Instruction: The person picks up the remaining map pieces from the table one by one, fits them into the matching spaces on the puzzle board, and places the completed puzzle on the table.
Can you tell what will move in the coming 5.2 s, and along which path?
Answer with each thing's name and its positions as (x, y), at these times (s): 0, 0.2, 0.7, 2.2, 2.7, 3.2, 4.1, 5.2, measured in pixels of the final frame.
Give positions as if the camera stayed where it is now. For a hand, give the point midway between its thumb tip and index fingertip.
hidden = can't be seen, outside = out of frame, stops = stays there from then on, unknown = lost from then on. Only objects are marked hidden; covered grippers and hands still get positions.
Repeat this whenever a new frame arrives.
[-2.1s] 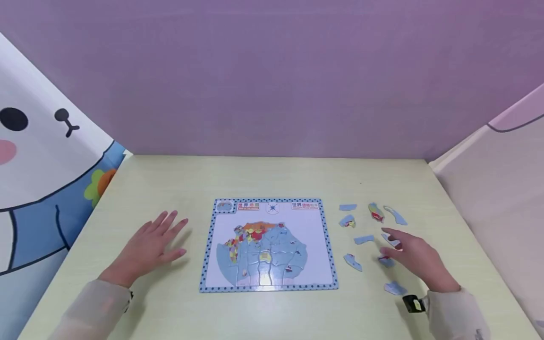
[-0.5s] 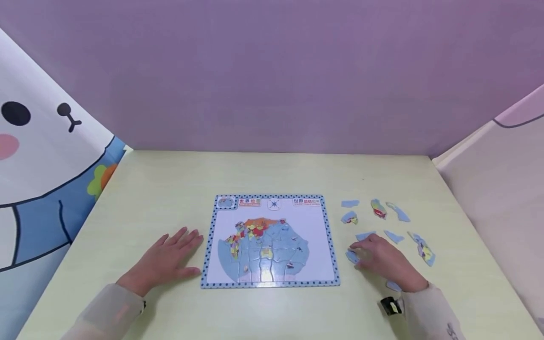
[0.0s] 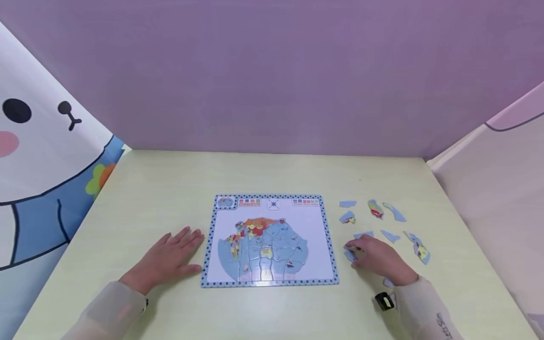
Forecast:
curved light blue puzzle piece: (350, 255) (350, 255) (351, 256) (352, 254) (358, 257) (348, 251) (325, 233) (283, 222)
left hand: (200, 253) (202, 253) (209, 258) stops
right hand: (348, 260) (348, 260) (350, 260) (352, 254) (363, 259) (354, 252) (330, 233) (286, 222)

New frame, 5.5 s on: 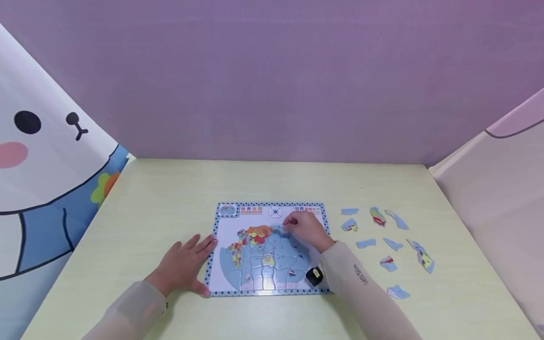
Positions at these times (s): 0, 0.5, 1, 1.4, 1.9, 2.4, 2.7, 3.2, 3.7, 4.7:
curved light blue puzzle piece: (279, 227) (273, 226) (265, 226) (258, 225) (251, 224) (244, 225) stops
right hand: (282, 227) (276, 227) (268, 226) (260, 226) (254, 224) (246, 225) (246, 224) stops

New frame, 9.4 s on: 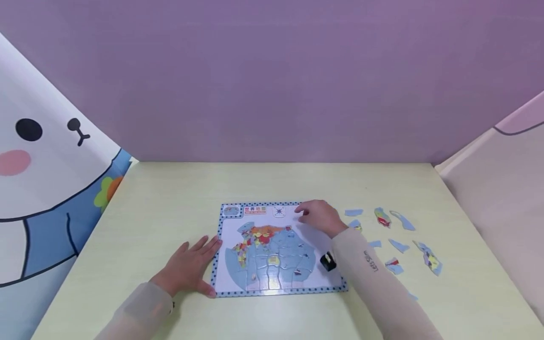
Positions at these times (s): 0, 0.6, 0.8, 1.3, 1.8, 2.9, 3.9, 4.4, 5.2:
wide light blue puzzle piece: (413, 297) (413, 297) (413, 297) (413, 297) (413, 297) (413, 297) (401, 295) (401, 295) (397, 292)
right hand: (296, 217) (355, 233) (372, 239) (403, 247) (415, 260) (407, 286) (401, 296) stops

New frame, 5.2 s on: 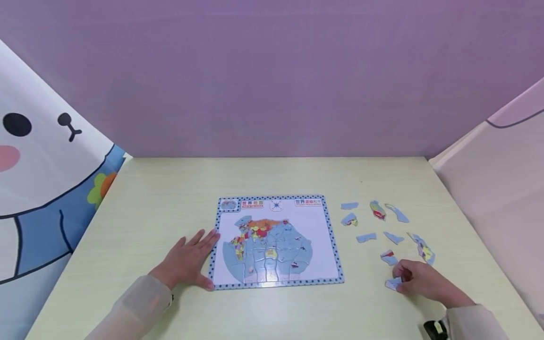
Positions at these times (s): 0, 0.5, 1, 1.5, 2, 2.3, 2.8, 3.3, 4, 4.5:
wide light blue puzzle piece: (394, 282) (389, 281) (384, 277) (375, 267) (365, 263) (357, 261) (345, 260) (336, 261) (327, 264) (322, 264)
right hand: (395, 284) (391, 282) (386, 279) (377, 268) (366, 264) (358, 261) (347, 259) (338, 259) (327, 262) (322, 262)

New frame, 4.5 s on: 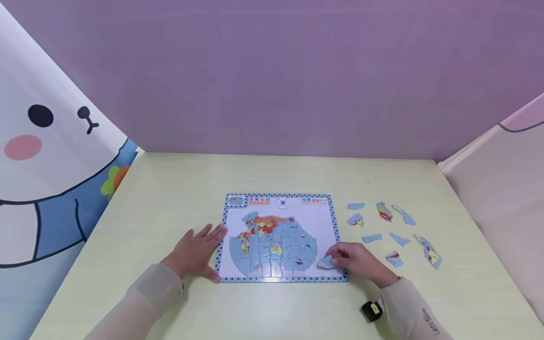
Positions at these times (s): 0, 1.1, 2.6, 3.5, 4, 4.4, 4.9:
wide light blue puzzle piece: (326, 263) (316, 265) (315, 269) stops
right hand: (327, 260) (316, 262) (315, 267) stops

